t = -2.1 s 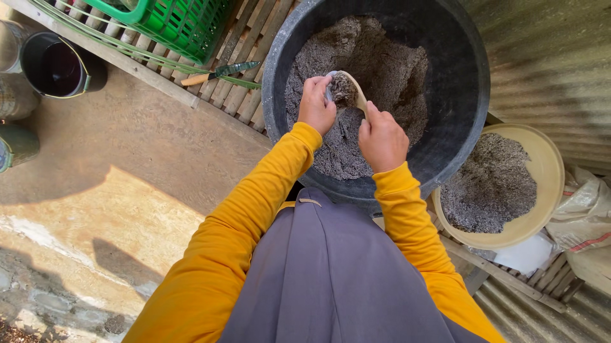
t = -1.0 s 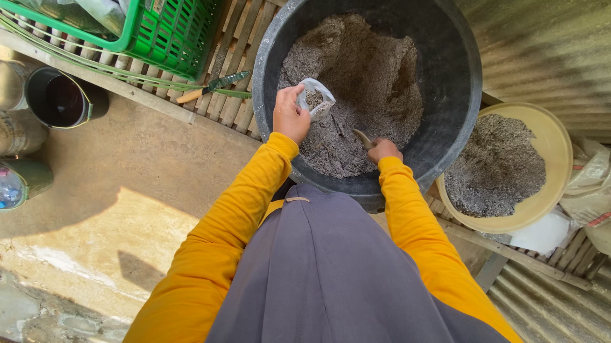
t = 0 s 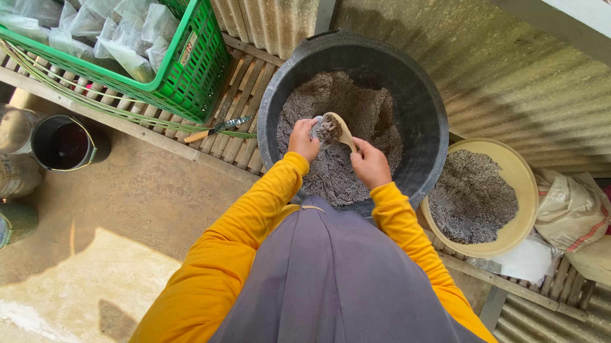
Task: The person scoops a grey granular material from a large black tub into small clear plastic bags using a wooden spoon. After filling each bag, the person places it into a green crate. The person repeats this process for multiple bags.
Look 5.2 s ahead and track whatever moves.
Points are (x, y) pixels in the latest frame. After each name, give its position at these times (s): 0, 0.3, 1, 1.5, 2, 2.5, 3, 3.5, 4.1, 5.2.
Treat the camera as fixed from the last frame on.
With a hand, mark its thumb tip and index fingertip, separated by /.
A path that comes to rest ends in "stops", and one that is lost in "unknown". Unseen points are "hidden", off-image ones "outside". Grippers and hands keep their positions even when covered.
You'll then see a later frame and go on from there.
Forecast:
wooden spoon: (344, 134) (332, 131) (339, 140) (343, 135) (377, 152) (358, 149) (357, 175) (370, 154) (333, 130) (320, 113)
small clear plastic bag: (323, 131) (320, 137) (309, 126) (310, 126) (317, 137) (319, 140) (315, 136) (324, 135) (321, 133) (309, 138)
left hand: (313, 138)/(316, 120) (312, 136)/(312, 120) (302, 130)/(297, 114) (305, 132)/(299, 113) (305, 143)/(312, 126) (307, 146)/(314, 129) (304, 144)/(308, 126) (311, 139)/(318, 123) (316, 141)/(318, 122) (297, 143)/(300, 128)
right hand: (353, 153)/(353, 138) (341, 157)/(345, 137) (342, 161)/(344, 148) (348, 158)/(346, 146) (381, 167)/(382, 157) (368, 163)/(365, 152) (363, 179)/(362, 173) (386, 169)/(379, 160) (340, 160)/(345, 140) (325, 134)/(327, 136)

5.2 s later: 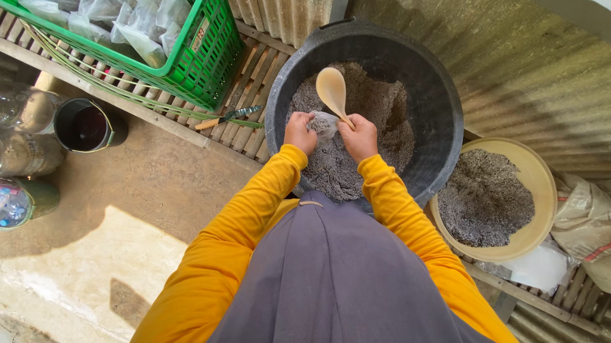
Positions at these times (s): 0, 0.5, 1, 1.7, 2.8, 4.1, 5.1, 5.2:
wooden spoon: (335, 100) (369, 135) (364, 160) (374, 155) (356, 113) (341, 99) (356, 75) (345, 85)
small clear plastic bag: (323, 126) (313, 130) (317, 134) (330, 129) (338, 128) (332, 127) (341, 118) (342, 121)
left hand: (310, 131)/(314, 116) (300, 135)/(304, 119) (300, 141)/(307, 129) (316, 132)/(322, 120) (324, 135)/(328, 120) (324, 124)/(326, 107) (331, 109)/(337, 102) (330, 107)/(336, 100)
right hand: (339, 122)/(341, 124) (375, 148)/(378, 141) (372, 169)/(371, 163) (391, 170)/(384, 162) (363, 141)/(370, 127) (343, 126)/(346, 127) (365, 101)/(369, 101) (364, 103)/(369, 104)

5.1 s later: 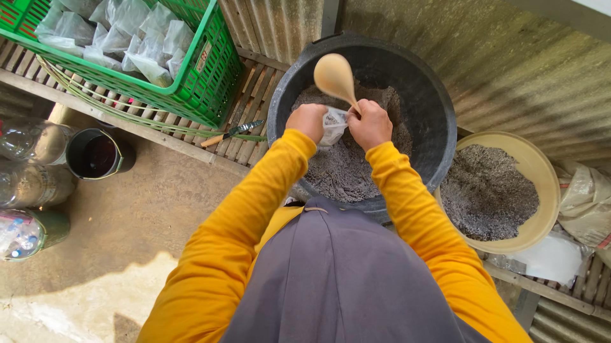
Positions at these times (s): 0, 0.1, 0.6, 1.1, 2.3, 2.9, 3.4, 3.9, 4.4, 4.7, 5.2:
wooden spoon: (341, 86) (332, 96) (337, 96) (318, 98) (370, 138) (362, 178) (367, 164) (343, 129) (321, 124) (327, 115) (370, 168)
small clear plastic bag: (331, 127) (332, 130) (331, 133) (322, 128) (312, 138) (316, 135) (317, 134) (321, 132) (318, 128) (318, 128) (310, 132)
left hand: (321, 120)/(326, 112) (320, 118)/(325, 110) (317, 123)/(323, 118) (304, 123)/(306, 118) (296, 139)/(301, 126) (301, 137)/(306, 122) (305, 134)/(308, 120) (312, 132)/(315, 116) (311, 133)/(313, 115) (306, 130)/(306, 111) (296, 133)/(299, 114)
right hand: (351, 109)/(356, 109) (351, 111)/(355, 112) (350, 115)/(354, 115) (333, 115)/(338, 115) (379, 153)/(380, 142) (367, 183)/(368, 179) (386, 176)/(380, 170) (362, 137)/(361, 132) (333, 134)/(334, 132) (349, 133)/(344, 121) (385, 167)/(383, 168)

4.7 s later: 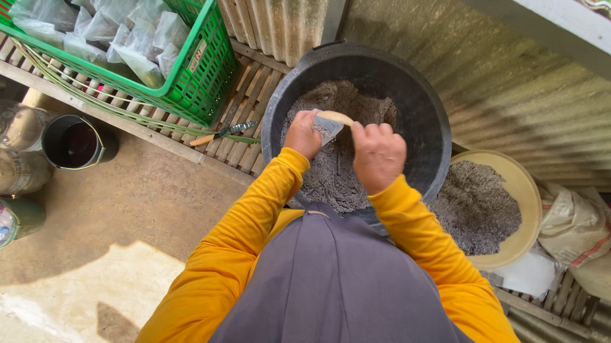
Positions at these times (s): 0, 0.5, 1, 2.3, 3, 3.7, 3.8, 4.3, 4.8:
wooden spoon: (341, 118) (373, 169) (362, 163) (361, 133) (332, 128) (342, 165) (342, 175) (348, 186) (361, 141)
small clear plastic bag: (327, 129) (319, 133) (321, 134) (329, 131) (329, 129) (312, 137) (311, 139) (315, 135) (322, 136)
left hand: (314, 130)/(316, 110) (305, 132)/(309, 114) (306, 135)/(310, 116) (320, 134)/(323, 114) (319, 133)/(321, 112) (297, 139)/(300, 119) (297, 139)/(300, 119) (301, 135)/(305, 117) (313, 138)/(317, 119)
right hand: (362, 138)/(357, 124) (387, 170)/(385, 170) (371, 174)/(370, 166) (382, 144)/(375, 137) (347, 138)/(348, 136) (352, 175)/(350, 166) (353, 184)/(352, 177) (360, 193)/(355, 188) (379, 157)/(374, 147)

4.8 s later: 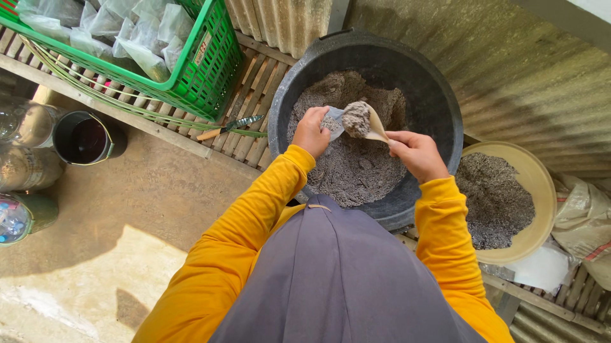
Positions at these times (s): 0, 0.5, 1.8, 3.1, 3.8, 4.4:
wooden spoon: (372, 129) (346, 119) (357, 186) (346, 120) (360, 183) (374, 155)
left hand: (324, 127)/(328, 107) (326, 128)/(326, 105) (311, 129)/(314, 108) (331, 129)/(330, 105) (319, 125)/(322, 103) (328, 129)/(332, 108)
right hand: (391, 145)/(385, 135) (357, 137)/(360, 124) (365, 192)/(365, 187) (357, 142)/(362, 126) (370, 194)/(370, 188) (390, 171)/(385, 162)

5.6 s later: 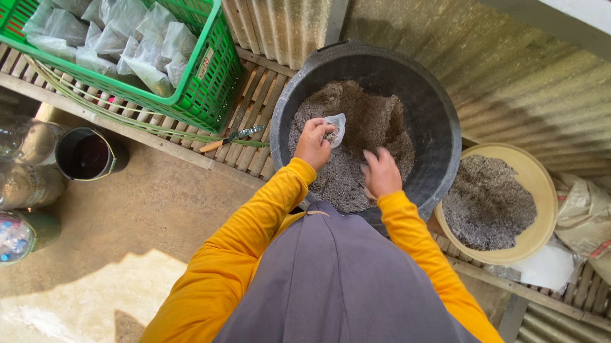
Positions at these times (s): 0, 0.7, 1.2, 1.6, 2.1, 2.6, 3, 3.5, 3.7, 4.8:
small clear plastic bag: (333, 131) (341, 123) (378, 125) (368, 162) (363, 170) (363, 170) (367, 169) (366, 170) (367, 168) (198, 76)
left hand: (325, 140)/(332, 129) (321, 111)/(323, 108) (363, 106)/(360, 102) (350, 153)/(352, 150) (349, 179)/(347, 148) (354, 170)/(352, 166) (356, 160)/(348, 154) (355, 168)/(353, 165) (356, 165)/(354, 162) unknown
right hand: (364, 171)/(365, 154) (372, 110)/(377, 109) (416, 112)/(421, 114) (397, 159)/(399, 160) (383, 181)/(383, 178) (381, 174)/(381, 173) (383, 173)/(380, 167) (378, 174)/(379, 170) (381, 168)/(382, 165) (221, 40)/(222, 44)

